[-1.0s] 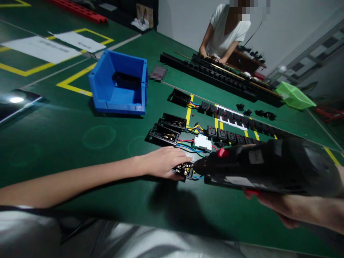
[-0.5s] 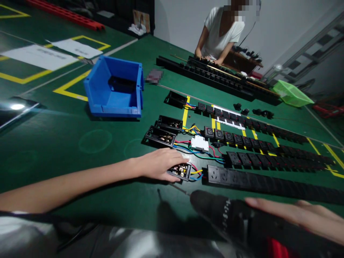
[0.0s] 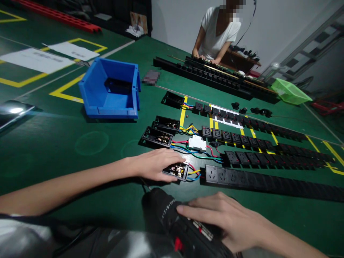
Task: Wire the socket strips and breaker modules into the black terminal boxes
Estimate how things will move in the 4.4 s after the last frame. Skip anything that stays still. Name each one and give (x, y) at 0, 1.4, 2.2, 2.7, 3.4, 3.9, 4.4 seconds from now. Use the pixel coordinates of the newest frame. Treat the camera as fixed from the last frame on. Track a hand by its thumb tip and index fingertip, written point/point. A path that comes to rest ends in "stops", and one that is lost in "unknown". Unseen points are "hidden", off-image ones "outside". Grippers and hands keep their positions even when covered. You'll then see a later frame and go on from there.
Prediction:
black cordless drill: (191, 233) (138, 201) (142, 197) stops
long black socket strip: (274, 185) (274, 185) (271, 185) (270, 182) (267, 173) stops
black terminal box: (172, 170) (173, 166) (174, 166) (172, 162) (169, 164) stops
left hand: (176, 181)/(186, 163) (176, 175)/(184, 159) (177, 175)/(185, 159) (175, 171)/(182, 156) (178, 174)/(180, 157) (179, 176)/(174, 158) (178, 172)/(172, 158)
right hand: (204, 245)/(177, 209) (171, 202)/(166, 183) (299, 177)/(298, 181) unknown

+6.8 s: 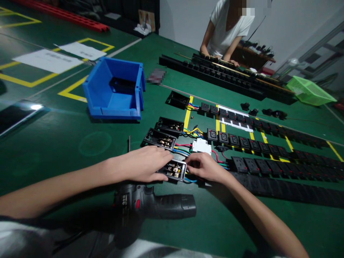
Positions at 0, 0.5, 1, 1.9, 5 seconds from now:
left hand: (167, 177)/(171, 162) (168, 177)/(172, 162) (163, 165)/(168, 150) (179, 123)/(179, 120) (182, 147)/(184, 147)

